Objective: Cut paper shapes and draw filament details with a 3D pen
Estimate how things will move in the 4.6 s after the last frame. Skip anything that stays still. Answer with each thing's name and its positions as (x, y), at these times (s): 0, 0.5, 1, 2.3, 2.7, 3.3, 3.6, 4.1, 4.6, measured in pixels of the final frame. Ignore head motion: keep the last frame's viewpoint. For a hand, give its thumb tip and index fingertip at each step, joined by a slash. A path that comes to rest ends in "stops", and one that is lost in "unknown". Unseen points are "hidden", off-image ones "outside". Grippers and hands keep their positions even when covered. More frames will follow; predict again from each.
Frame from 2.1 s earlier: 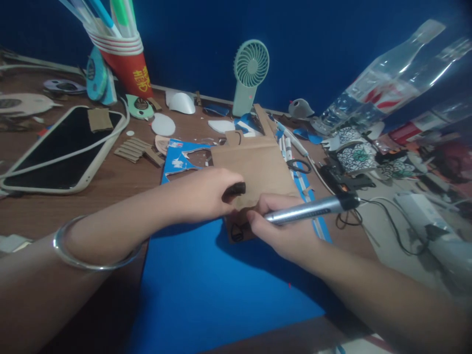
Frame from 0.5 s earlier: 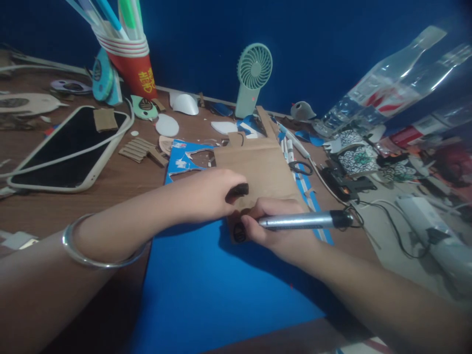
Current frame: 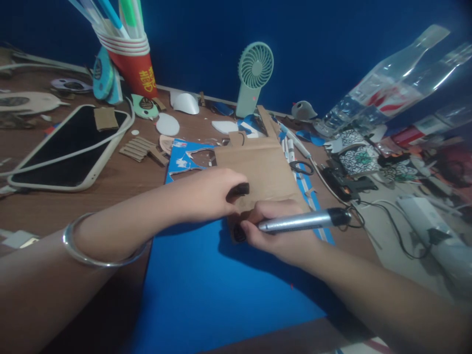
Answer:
silver and black marker pen: (299, 222) (309, 210) (335, 211) (219, 177) (91, 195) (74, 210) stops
black marker cap: (238, 192) (238, 191) (238, 192) hidden (42, 226) (22, 250) stops
brown cardboard sheet: (257, 178) (257, 178) (257, 181) (254, 190) (254, 190) (256, 189) (256, 188) outside (201, 93)
black-handled scissors: (299, 167) (299, 167) (299, 167) (299, 167) (299, 167) (313, 156) (328, 159) (350, 146) (346, 156)
right hand: (244, 224)/(257, 235) (252, 216)/(274, 231) (287, 190)/(284, 201) (274, 206)/(250, 159) (289, 162)/(301, 171) (302, 154)/(299, 160) (312, 155)/(310, 162) (347, 146)/(335, 157) (357, 153)/(337, 165)

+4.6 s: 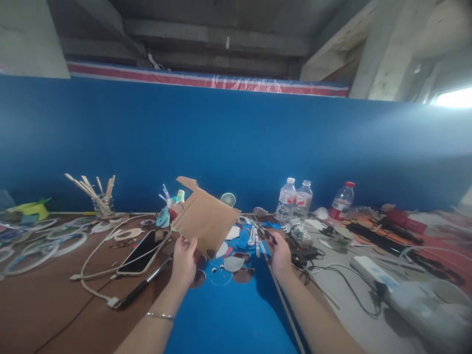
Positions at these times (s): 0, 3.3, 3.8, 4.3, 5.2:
brown cardboard sheet: (206, 221) (220, 219) (220, 218) (221, 218) (228, 217)
black-handled scissors: (267, 236) (233, 275) (234, 276) (233, 275) hidden
right hand: (275, 233)/(274, 241) (226, 286)/(239, 290) (227, 286)/(238, 291) (225, 286)/(243, 288) unknown

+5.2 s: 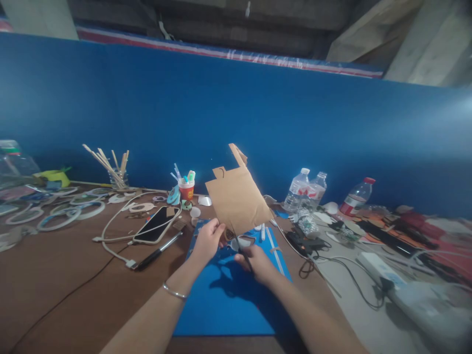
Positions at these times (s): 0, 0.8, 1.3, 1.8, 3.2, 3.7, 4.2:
brown cardboard sheet: (237, 200) (237, 200) (237, 201) (205, 192) (200, 206) (201, 206) hidden
black-handled scissors: hidden (246, 251) (248, 250) (244, 252) (233, 244) stops
left hand: (226, 225)/(222, 234) (229, 229)/(227, 235) (229, 227)/(228, 237) (208, 212)/(208, 228) (223, 226)/(223, 242) (225, 226)/(225, 243) unknown

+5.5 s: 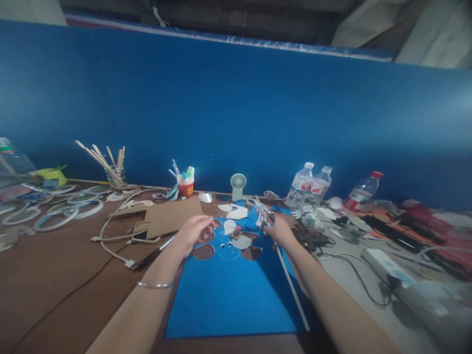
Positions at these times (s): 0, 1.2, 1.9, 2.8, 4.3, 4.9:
silver and black marker pen: (160, 250) (238, 246) (263, 225) (259, 233) (254, 230) (252, 236)
black marker cap: (144, 264) hidden (254, 245) (236, 235) (229, 252) (234, 255)
left hand: (209, 217)/(209, 226) (232, 246)/(235, 243) (239, 231)/(241, 234) (235, 237)/(239, 234) (230, 260)/(228, 251) (232, 260)/(229, 251)
right hand: (264, 227)/(267, 219) (238, 249)/(228, 237) (264, 224)/(262, 218) (248, 233)/(254, 233) (237, 239)/(246, 246) (235, 243)/(242, 251)

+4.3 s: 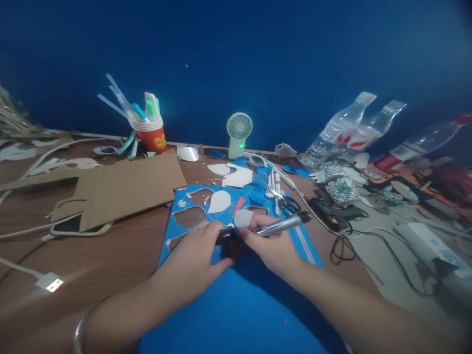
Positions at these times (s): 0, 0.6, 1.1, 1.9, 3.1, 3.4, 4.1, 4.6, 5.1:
silver and black marker pen: (279, 226) (280, 238) (280, 239) (280, 240) (281, 242) (281, 242) (279, 241) (278, 238) (279, 236)
right hand: (241, 231)/(257, 243) (237, 235)/(249, 247) (236, 233)/(247, 247) (235, 238)/(247, 250) (237, 244)/(249, 254) (237, 243)/(250, 254) (237, 248)/(251, 256) (239, 247)/(254, 256) (241, 246)/(257, 254)

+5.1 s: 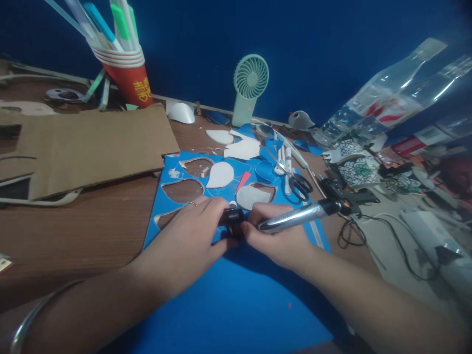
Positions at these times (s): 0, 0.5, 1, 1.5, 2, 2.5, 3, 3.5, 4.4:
silver and black marker pen: (295, 217) (294, 213) (296, 211) (296, 208) (300, 211) (296, 211) stops
right hand: (246, 226)/(265, 236) (247, 223)/(266, 234) (249, 221)/(268, 233) (252, 219)/(269, 231) (247, 209)/(263, 224) (242, 210)/(254, 223) (246, 210)/(262, 225) (249, 211)/(266, 226) (252, 214)/(270, 227)

